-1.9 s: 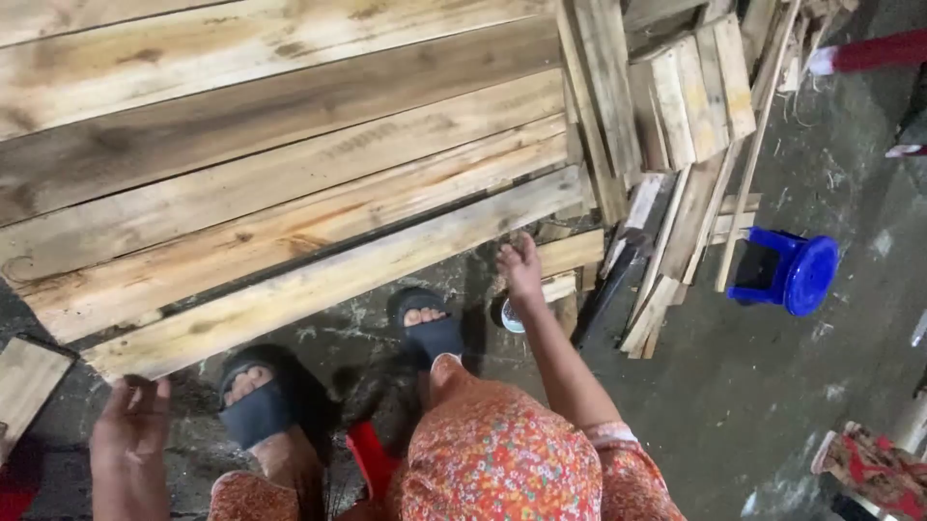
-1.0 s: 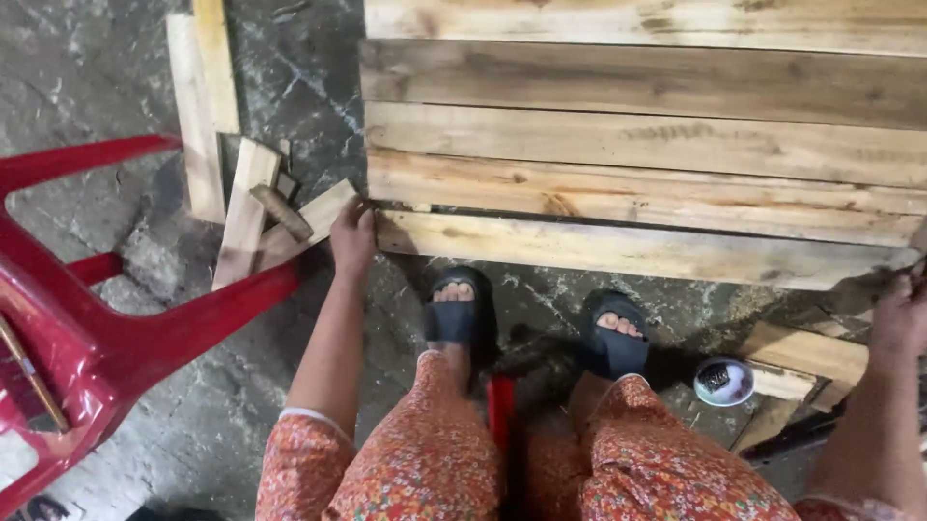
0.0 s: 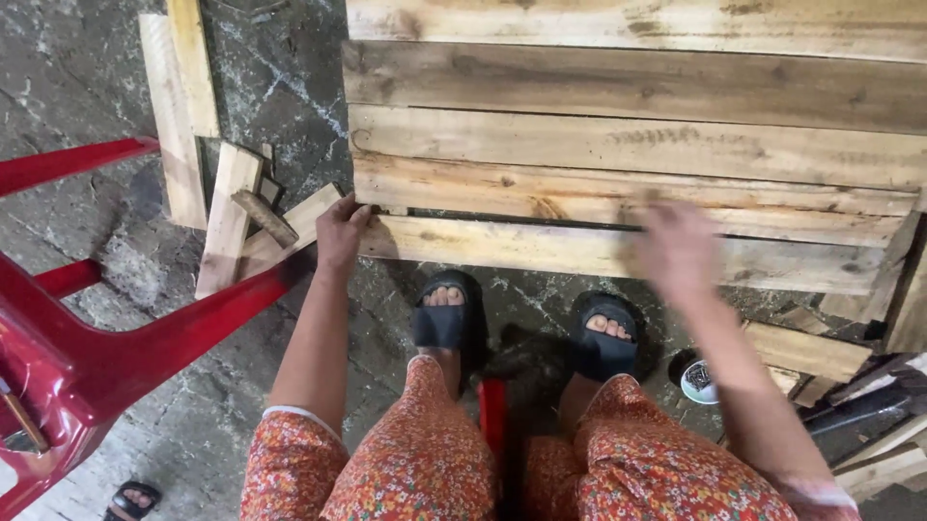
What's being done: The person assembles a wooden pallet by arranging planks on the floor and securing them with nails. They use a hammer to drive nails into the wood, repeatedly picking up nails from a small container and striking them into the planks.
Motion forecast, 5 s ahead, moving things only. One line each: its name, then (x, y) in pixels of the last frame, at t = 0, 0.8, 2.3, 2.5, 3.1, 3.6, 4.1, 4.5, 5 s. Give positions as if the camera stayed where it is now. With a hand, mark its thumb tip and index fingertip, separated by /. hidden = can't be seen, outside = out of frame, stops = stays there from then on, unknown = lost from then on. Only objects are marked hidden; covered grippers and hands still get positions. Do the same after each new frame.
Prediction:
long pale wooden plank with a grey end: (616, 253) (599, 250) (593, 251) (593, 251) (593, 251) (593, 251) (532, 230) (529, 244) (544, 249)
panel of joined wooden planks: (637, 84) (637, 84) (616, 88) (617, 82) (612, 79) (584, 91) stops
left hand: (370, 207)/(357, 194) (376, 205)/(369, 195) (339, 162)/(347, 155) (341, 168)/(346, 166) (320, 168)/(341, 167) (354, 236)/(336, 220) (400, 239)/(408, 242) (396, 216)/(404, 217) (398, 218)/(408, 223)
right hand: (649, 223)/(639, 231) (464, 220)/(432, 177) (469, 237)/(436, 193) (446, 248)/(422, 200) (442, 257)/(390, 186) (444, 241)/(419, 202) (809, 293)/(864, 253) (759, 287)/(736, 227) (754, 310)/(727, 268)

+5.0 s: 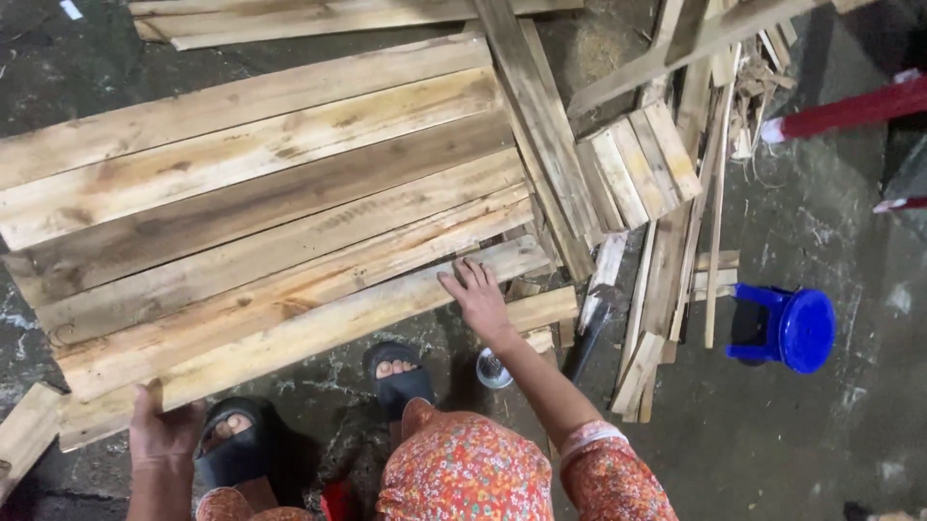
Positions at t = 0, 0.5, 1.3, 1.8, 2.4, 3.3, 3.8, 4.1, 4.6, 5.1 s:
long pale wooden plank with a grey end: (316, 333) (334, 324) (394, 313) (384, 341) (341, 328) (342, 326) (363, 315) (393, 302) (395, 303) (358, 306)
left hand: (140, 377)/(156, 376) (183, 412)/(159, 417) (97, 410)/(85, 416) (108, 429)/(85, 443) (119, 401)/(113, 410) (119, 408)/(89, 407) (271, 353)/(278, 353) (280, 352)/(289, 350) (285, 347)/(296, 351) (299, 356)/(261, 338)
right hand: (475, 296)/(438, 277) (533, 257)/(539, 250) (532, 262)/(532, 263) (527, 262)/(538, 268) (538, 233)/(541, 222) (529, 229)/(531, 218) (528, 234)/(526, 234) (535, 231)/(533, 227) (536, 229)/(535, 225) (531, 228)/(537, 233)

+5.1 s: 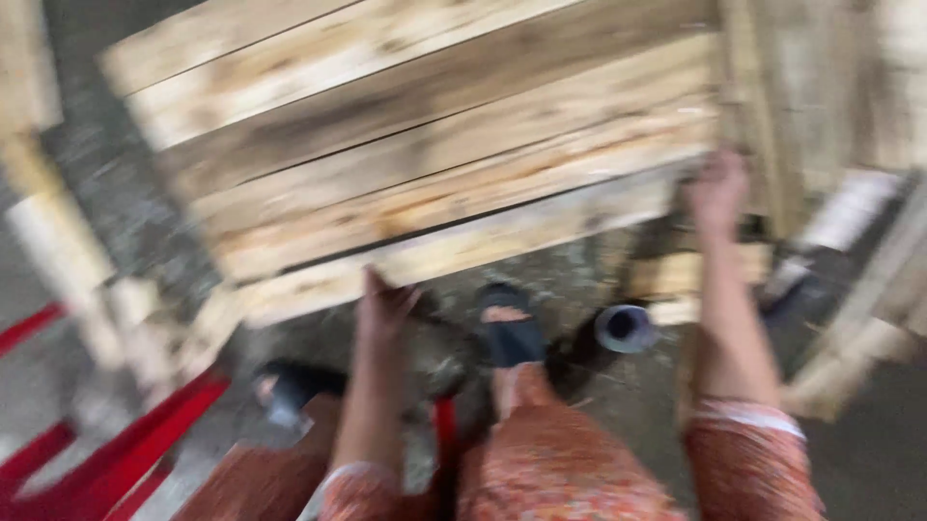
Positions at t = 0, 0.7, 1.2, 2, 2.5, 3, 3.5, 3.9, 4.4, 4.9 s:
long pale wooden plank with a grey end: (475, 242) (459, 247) (471, 243) (485, 244) (449, 270) (441, 268) (438, 267) (440, 273) stops
panel of joined wooden planks: (442, 90) (442, 90) (442, 90) (442, 90) (478, 124) (446, 124) (424, 120) (417, 124) stops
left hand: (411, 292)/(378, 270) (563, 244)/(572, 191) (557, 240)/(573, 192) (563, 243)/(574, 198) (536, 281)/(545, 239) (520, 277)/(534, 234) (514, 284)/(526, 234) (516, 291)/(538, 239) (521, 267)/(525, 235) (523, 271)/(535, 252)
right hand: (715, 156)/(722, 166) (684, 186)/(689, 171) (700, 205)/(706, 196) (691, 206)/(714, 194) (637, 260)/(661, 250) (677, 335)/(682, 326) (640, 214)/(657, 192) (715, 285)/(724, 276) (621, 334)/(630, 330) (632, 330)/(631, 326)

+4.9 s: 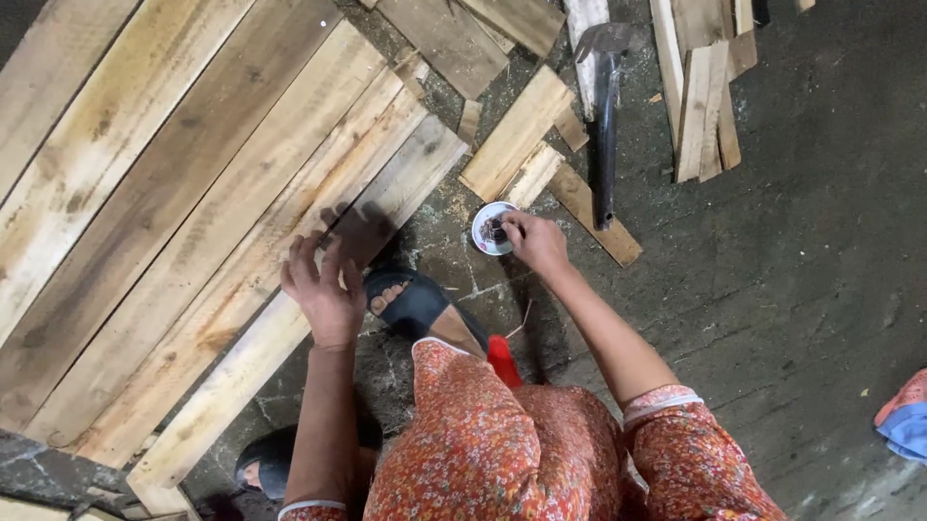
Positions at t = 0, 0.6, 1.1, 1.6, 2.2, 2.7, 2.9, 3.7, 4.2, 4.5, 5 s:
claw hammer with a dark handle: (605, 116) (605, 116) (605, 116) (605, 116) (605, 116) (608, 111) (619, 109) (529, 189) (560, 138) (576, 124) (576, 124)
small metal nail: hidden hidden (500, 226) (473, 244) (423, 199) (430, 143) stops
left hand: (348, 260)/(340, 238) (362, 261)/(358, 243) (393, 255)/(395, 242) (477, 250)/(473, 239) (439, 198)/(446, 195) (433, 137)/(430, 134) (432, 145)/(428, 140) (430, 135)/(426, 140) (423, 144)/(422, 143) (425, 143)/(421, 143) (431, 139)/(427, 141)
right hand: (501, 227)/(500, 224) (489, 232)/(487, 230) (503, 229)/(501, 227) (483, 244)/(475, 219) (547, 176)/(552, 155) (597, 126)/(624, 95) (605, 120)/(624, 95) (514, 200)/(520, 180) (548, 145)/(564, 119) (467, 149)/(462, 131) (448, 141)/(442, 128)

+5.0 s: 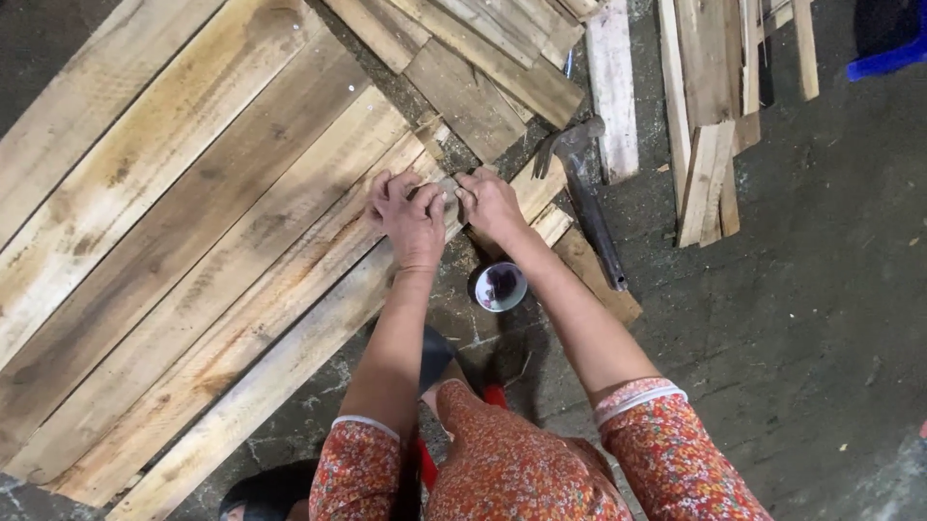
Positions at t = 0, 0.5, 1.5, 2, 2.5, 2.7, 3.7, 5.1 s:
claw hammer with a dark handle: (585, 192) (581, 197) (497, 242) (493, 242) (484, 239) (496, 239) (491, 236) (511, 240)
left hand: (443, 197)/(439, 199) (441, 198)/(438, 199) (437, 201)/(438, 199) (441, 199)/(438, 199) (443, 196)/(438, 199) (444, 197)/(440, 198) (438, 198)/(437, 202) (449, 250)/(408, 196)
right hand: (458, 194)/(453, 181) (573, 214)/(596, 184) (488, 273)/(501, 235) (486, 268)/(496, 237) (484, 259)/(490, 229) (494, 264)/(503, 233) (488, 260)/(495, 234) (503, 264)/(513, 231)

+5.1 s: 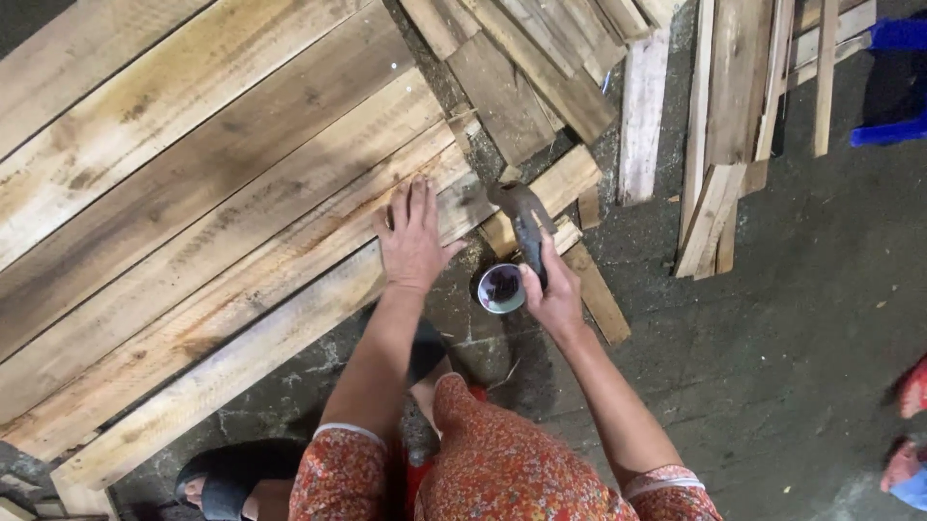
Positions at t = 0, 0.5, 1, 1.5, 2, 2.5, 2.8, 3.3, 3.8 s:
claw hammer with a dark handle: (530, 243) (503, 230) (509, 228) (522, 244) (522, 249) (503, 235) (527, 251) (506, 239) (505, 233)
right hand: (516, 266)/(531, 234) (500, 258)/(508, 228) (502, 257)/(511, 228) (510, 273)/(518, 257) (511, 269)/(518, 249) (504, 263)/(514, 242) (512, 272)/(524, 255) (511, 268)/(516, 252) (509, 260)/(516, 239)

